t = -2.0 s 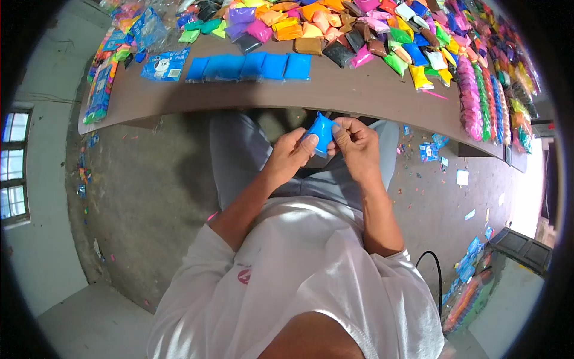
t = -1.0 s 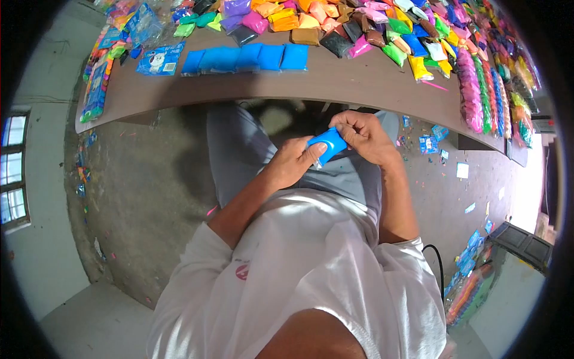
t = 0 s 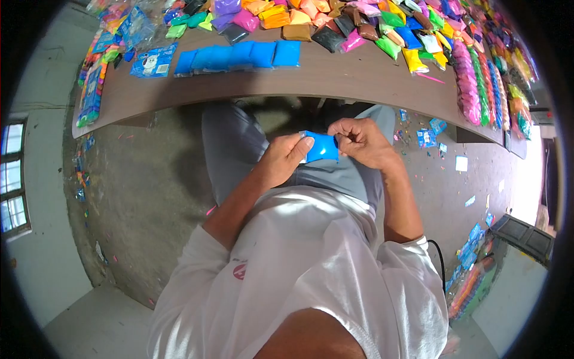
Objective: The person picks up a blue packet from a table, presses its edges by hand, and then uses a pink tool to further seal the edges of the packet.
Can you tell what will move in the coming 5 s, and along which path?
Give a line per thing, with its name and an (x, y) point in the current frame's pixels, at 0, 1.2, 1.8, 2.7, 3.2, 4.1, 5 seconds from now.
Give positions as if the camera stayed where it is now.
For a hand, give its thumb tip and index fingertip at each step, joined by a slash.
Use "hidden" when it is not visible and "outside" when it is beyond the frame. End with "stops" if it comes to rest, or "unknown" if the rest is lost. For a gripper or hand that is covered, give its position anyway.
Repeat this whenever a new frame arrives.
blue clay packet: (320, 147) (317, 142) (309, 146) (296, 141) (311, 150) (305, 153) (313, 141)
left hand: (311, 140)/(306, 155) (303, 135)/(300, 155) (298, 126)/(301, 148) (288, 129)/(294, 151) (307, 142)/(304, 162) stops
right hand: (337, 142)/(329, 139) (336, 148)/(333, 123) (326, 139)/(310, 147) (332, 176)/(329, 169) (326, 170)/(329, 158) (317, 156)/(309, 154) (318, 144)/(313, 152)

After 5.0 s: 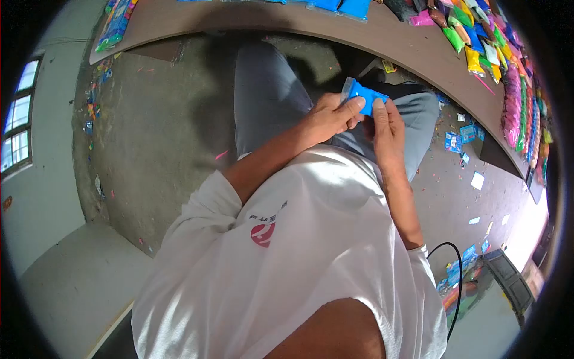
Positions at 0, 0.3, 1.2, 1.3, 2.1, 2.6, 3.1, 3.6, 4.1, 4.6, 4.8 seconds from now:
blue clay packet: (366, 98) (365, 115) (382, 23) (383, 26) (376, 6) (382, 17) stops
left hand: (361, 99)/(354, 119) (370, 124)/(365, 132) (321, 74)/(322, 90) (320, 70)/(321, 86) (331, 78)/(328, 91) (328, 80)/(327, 94) (328, 78)/(325, 92) (339, 81)/(335, 93) (335, 87)/(330, 99) (335, 94)/(325, 102) (340, 92)/(329, 99)
right hand: (374, 101)/(365, 109) (373, 109)/(372, 124) (374, 24)/(384, 12) (373, 27)/(383, 15) (332, 11)/outside outside outside (344, 11)/outside (434, 17)/(438, 9) (470, 59)/(475, 55) (460, 58)/(463, 55)

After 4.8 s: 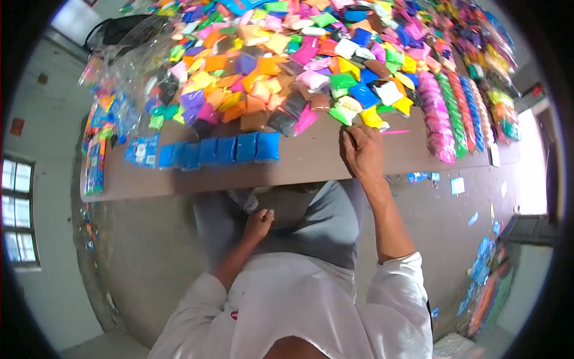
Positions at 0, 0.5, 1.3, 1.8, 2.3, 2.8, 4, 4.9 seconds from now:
blue clay packet: (355, 15) (355, 15) (355, 15) (359, 17) (362, 19) (346, 35) (280, 209) (290, 204)
left hand: (272, 211)/(268, 218) (309, 203)/(301, 208) (293, 174)/(288, 177) (294, 173)/(289, 179) (294, 171)/(287, 178) (291, 173)/(285, 180) (265, 222)/(275, 218) (264, 221)/(273, 234)
right hand: (348, 136)/(350, 130) (349, 135)/(352, 132) (357, 83)/(360, 82) (332, 19)/(331, 16) (321, 13)/(328, 15) (349, 33)/(348, 32) (278, 219)/(274, 215) (278, 213)/(275, 216)

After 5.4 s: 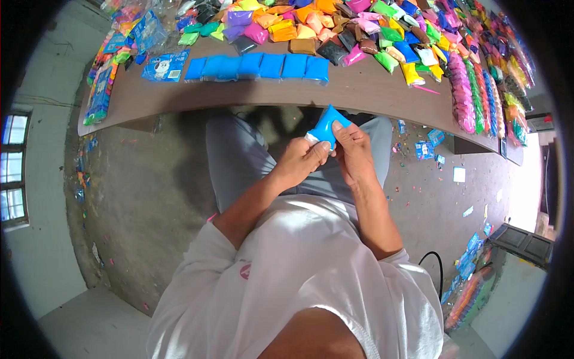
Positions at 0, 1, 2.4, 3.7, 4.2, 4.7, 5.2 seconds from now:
blue clay packet: (328, 128) (330, 127) (325, 154) (336, 145) (327, 155) (329, 154) (327, 165)
left hand: (328, 143)/(328, 156) (327, 146)/(330, 156) (319, 157)/(312, 163) (326, 161)/(318, 165) (327, 157)/(317, 166) (322, 155)/(317, 164) (319, 160)/(312, 172)
right hand: (335, 124)/(329, 130) (335, 126)/(331, 129) (327, 146)/(326, 139) (350, 139)/(340, 138) (341, 145)/(334, 148) (332, 154)/(332, 149) (327, 168)/(324, 154)

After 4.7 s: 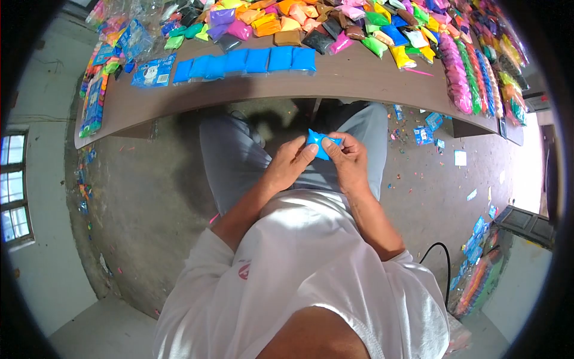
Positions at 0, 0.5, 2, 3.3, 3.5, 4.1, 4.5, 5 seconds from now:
blue clay packet: (322, 144) (321, 156) (326, 58) stops
left hand: (315, 146)/(311, 155) (312, 151)/(306, 164) (291, 141)/(287, 152) (319, 135)/(309, 144) (308, 132)/(301, 143) (294, 134)/(292, 145) (284, 132)/(284, 143) (284, 127)/(285, 141)
right hand: (325, 144)/(325, 139) (321, 159)/(317, 144) (329, 65)/(332, 57) (342, 62)/(342, 57) (343, 63)/(344, 57) outside outside outside

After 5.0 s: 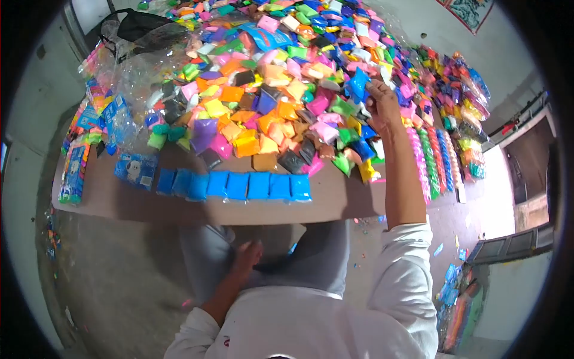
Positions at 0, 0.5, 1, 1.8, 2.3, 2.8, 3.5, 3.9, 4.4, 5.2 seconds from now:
blue clay packet: (358, 86) (321, 216) (310, 245) (330, 258) (322, 254) (331, 263) (332, 267) (333, 270) (326, 271) (325, 267)
left hand: (259, 241)/(260, 253) (267, 239)/(276, 253) (299, 231)/(304, 244) (332, 258)/(327, 265) (317, 249)/(316, 263) (330, 261)/(328, 269) (330, 266)/(324, 279) (335, 275)/(328, 277) (323, 273)/(317, 276) (317, 267)/(314, 277)
right hand: (367, 82)/(368, 85) (325, 204)/(322, 206) (319, 226)/(312, 225) (344, 255)/(338, 251) (368, 250)/(366, 247) (348, 255)/(343, 255) (390, 245)/(386, 246) (346, 270)/(343, 264) (337, 272)/(334, 268) (333, 272)/(331, 268)

